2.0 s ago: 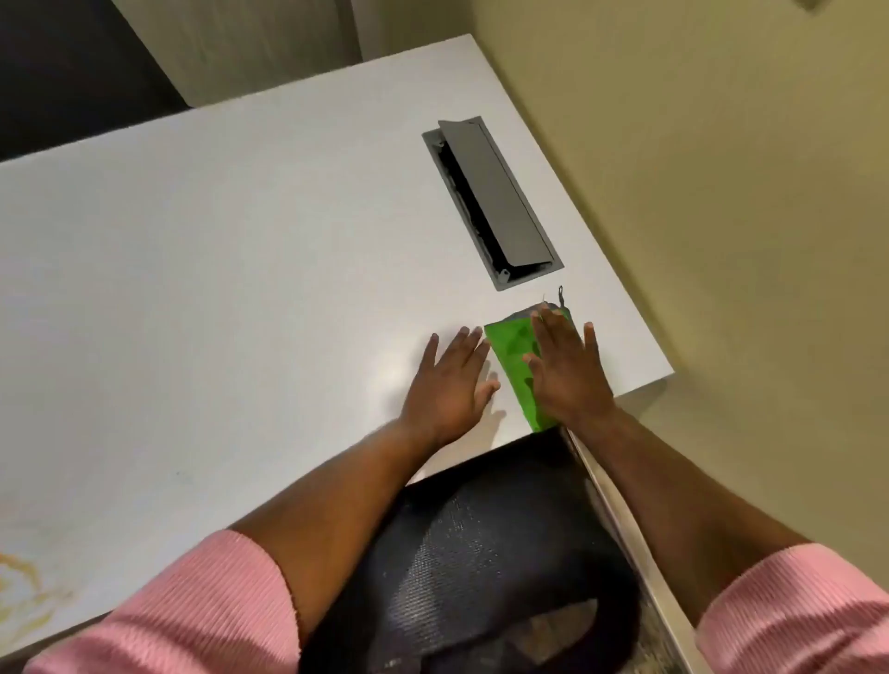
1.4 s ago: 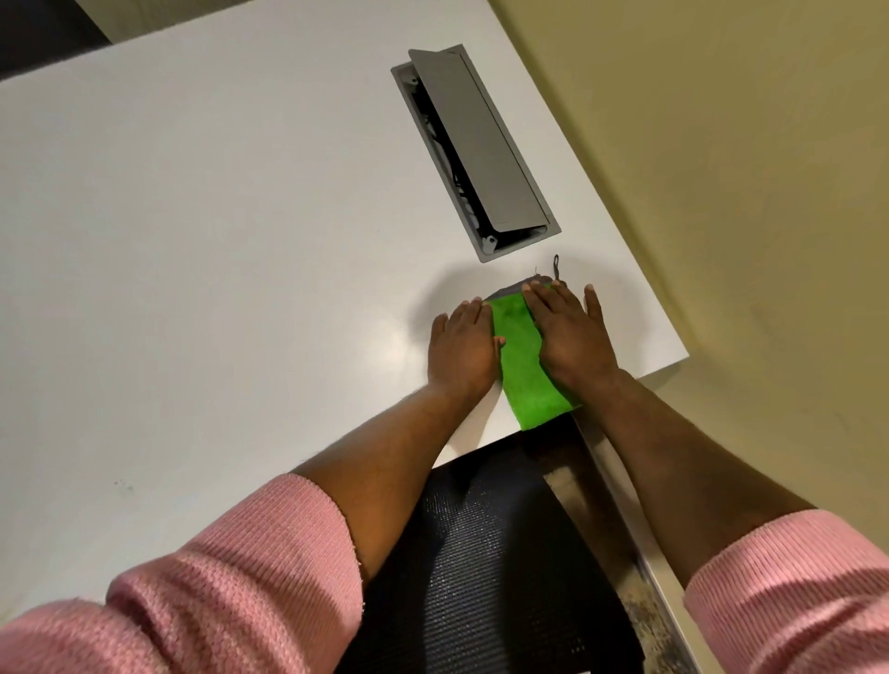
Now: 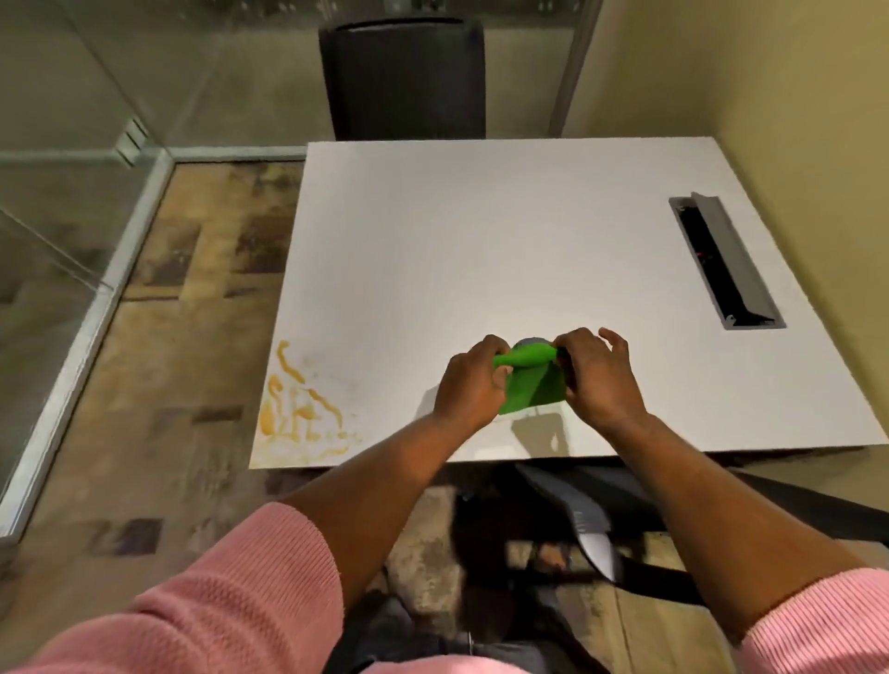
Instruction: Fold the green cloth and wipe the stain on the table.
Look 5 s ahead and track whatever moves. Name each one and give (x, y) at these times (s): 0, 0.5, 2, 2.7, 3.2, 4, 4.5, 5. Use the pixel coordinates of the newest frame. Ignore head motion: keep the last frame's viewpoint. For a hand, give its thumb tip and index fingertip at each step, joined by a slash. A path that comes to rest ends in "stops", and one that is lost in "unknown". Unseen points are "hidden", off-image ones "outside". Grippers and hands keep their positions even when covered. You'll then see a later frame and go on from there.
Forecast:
green cloth with gray trim: (531, 375) (431, 418) (400, 388) (372, 427) (355, 432) (355, 437) (347, 429) (337, 426)
left hand: (503, 370)/(506, 357) (400, 412)/(407, 392) (253, 421)/(240, 413) (237, 463)/(220, 466) (259, 479)/(225, 464) (292, 362)/(282, 334) (314, 325)/(323, 300) (314, 317)/(332, 296)
right hand: (574, 379)/(558, 355) (472, 415)/(454, 391) (377, 397)/(388, 367) (344, 430)/(348, 395) (328, 436)/(330, 399) (325, 447)/(333, 411) (320, 431)/(339, 399) (327, 414)/(351, 389)

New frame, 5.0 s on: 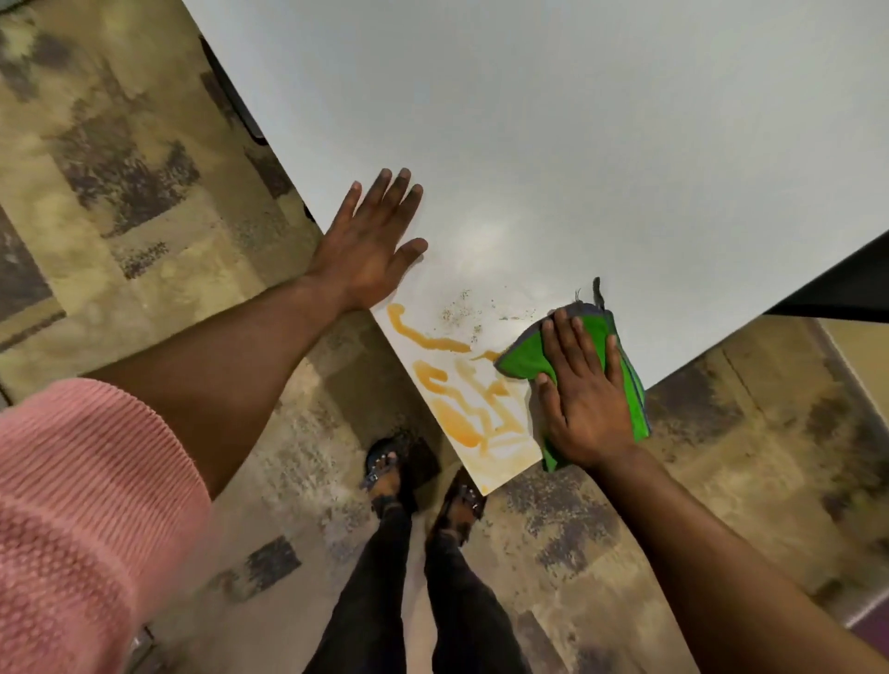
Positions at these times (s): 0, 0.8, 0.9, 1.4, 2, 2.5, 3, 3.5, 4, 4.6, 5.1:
green cloth with gray trim: (578, 381) (538, 336) (513, 331) (478, 339) (438, 356) (513, 411) (485, 431) (589, 382) (524, 429) (480, 454) (482, 450)
left hand: (419, 241)/(412, 190) (416, 240)/(426, 181) (415, 237)/(425, 178) (414, 239)/(423, 179) (413, 237)/(424, 176) (414, 236)/(426, 175) (414, 237)/(426, 176) (416, 241)/(426, 182) (478, 356)/(481, 297) (474, 355)/(478, 300) (416, 434)/(403, 382)
right hand: (545, 372)/(553, 319) (503, 316)/(518, 268) (471, 319)/(484, 271) (439, 322)/(455, 274) (390, 348)/(402, 296) (483, 425)/(512, 363) (440, 446)/(469, 394) (563, 353)/(601, 315) (497, 422)/(530, 373) (449, 460)/(474, 407) (435, 444)/(450, 388)

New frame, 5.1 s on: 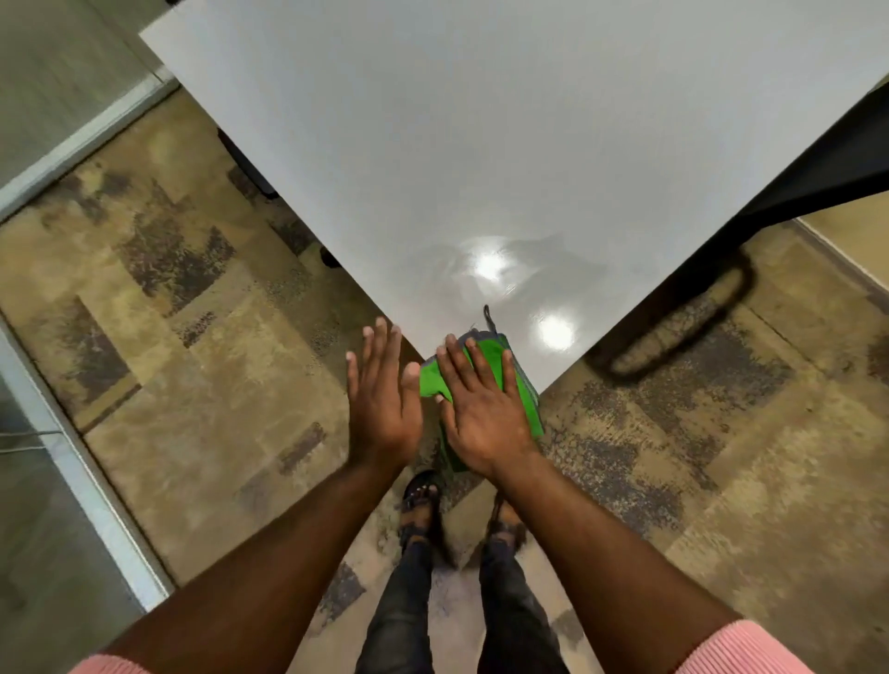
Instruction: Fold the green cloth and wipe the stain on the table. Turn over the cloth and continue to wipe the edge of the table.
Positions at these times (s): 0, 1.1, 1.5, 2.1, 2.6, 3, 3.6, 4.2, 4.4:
green cloth with gray trim: (481, 392) (470, 375) (484, 381) (438, 347) (449, 351) (458, 360) (452, 384) (513, 359) (492, 372)
left hand: (412, 373)/(397, 337) (477, 370)/(434, 370) (454, 365)/(412, 369) (398, 313)/(379, 323) (453, 365)/(425, 380) (447, 394)/(434, 401) (444, 436)/(420, 441) (449, 400)/(436, 388) (413, 379)/(391, 381)
right hand: (438, 392)/(443, 344) (496, 315)/(467, 289) (501, 315)/(471, 283) (498, 313)/(469, 282) (498, 316)/(470, 284) (497, 319)/(469, 288) (514, 428)/(491, 390) (548, 300)/(531, 294) (488, 298)/(474, 280)

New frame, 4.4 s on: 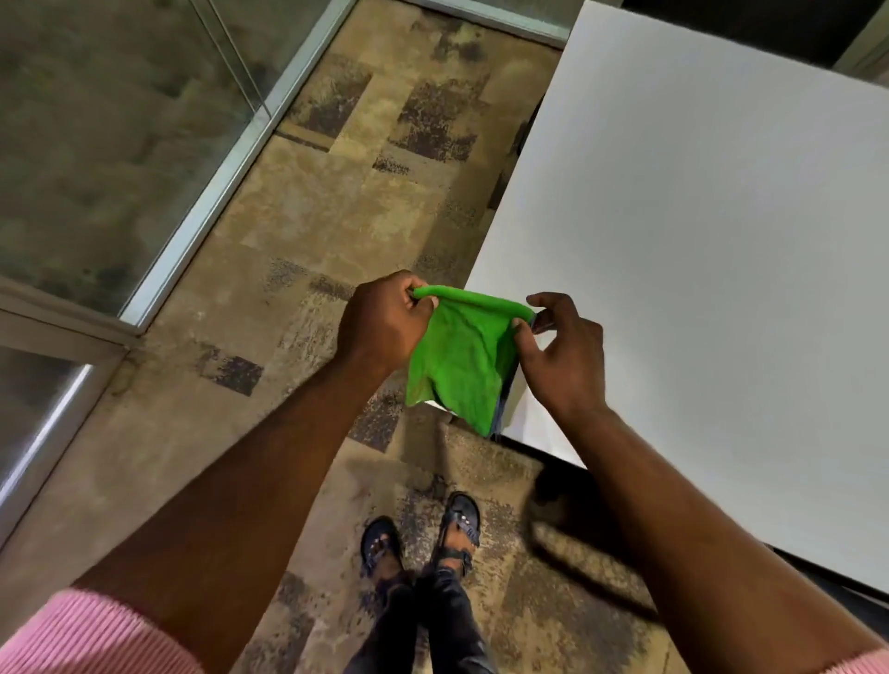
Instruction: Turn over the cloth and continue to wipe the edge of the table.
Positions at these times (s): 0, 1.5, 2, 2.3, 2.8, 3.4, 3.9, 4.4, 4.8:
green cloth with gray trim: (467, 356) (481, 306) (466, 346) (465, 347) (449, 385) (455, 394) (549, 448) (557, 450) (448, 396)
left hand: (432, 297)/(422, 285) (517, 287)/(503, 255) (479, 324)/(458, 300) (478, 320)/(454, 293) (460, 372)/(432, 346) (448, 392)/(424, 381) (555, 446)/(517, 442) (579, 455)/(548, 444) (441, 380)/(424, 370)
right hand: (522, 322)/(530, 305) (544, 326)/(555, 295) (543, 327)/(556, 295) (544, 328)/(555, 295) (530, 328)/(552, 292) stops

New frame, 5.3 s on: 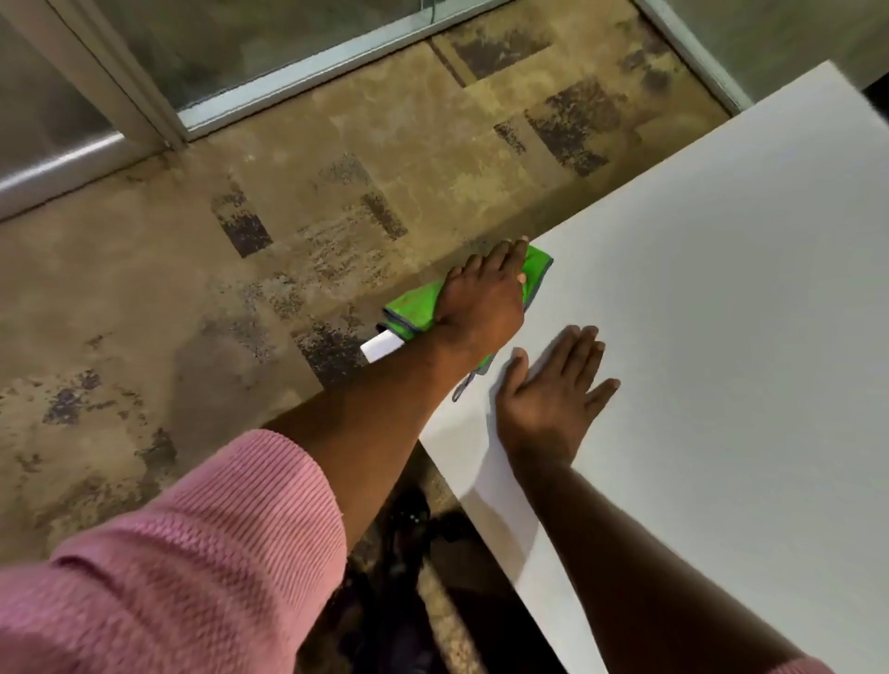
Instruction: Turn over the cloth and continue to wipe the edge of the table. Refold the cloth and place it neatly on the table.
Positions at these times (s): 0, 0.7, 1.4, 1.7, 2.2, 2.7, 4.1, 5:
green cloth with gray trim: (469, 306) (474, 324) (472, 331) (474, 323) (514, 371) outside outside outside
left hand: (514, 283)/(515, 249) (531, 357)/(544, 314) (498, 271)/(504, 261) (481, 253)/(496, 253) (525, 291)/(555, 300) (778, 638)/(849, 670) outside outside
right hand: (527, 356)/(582, 334) (559, 363)/(581, 334) (556, 334)/(558, 324) (551, 357)/(558, 339) (560, 481)/(579, 461) outside outside outside

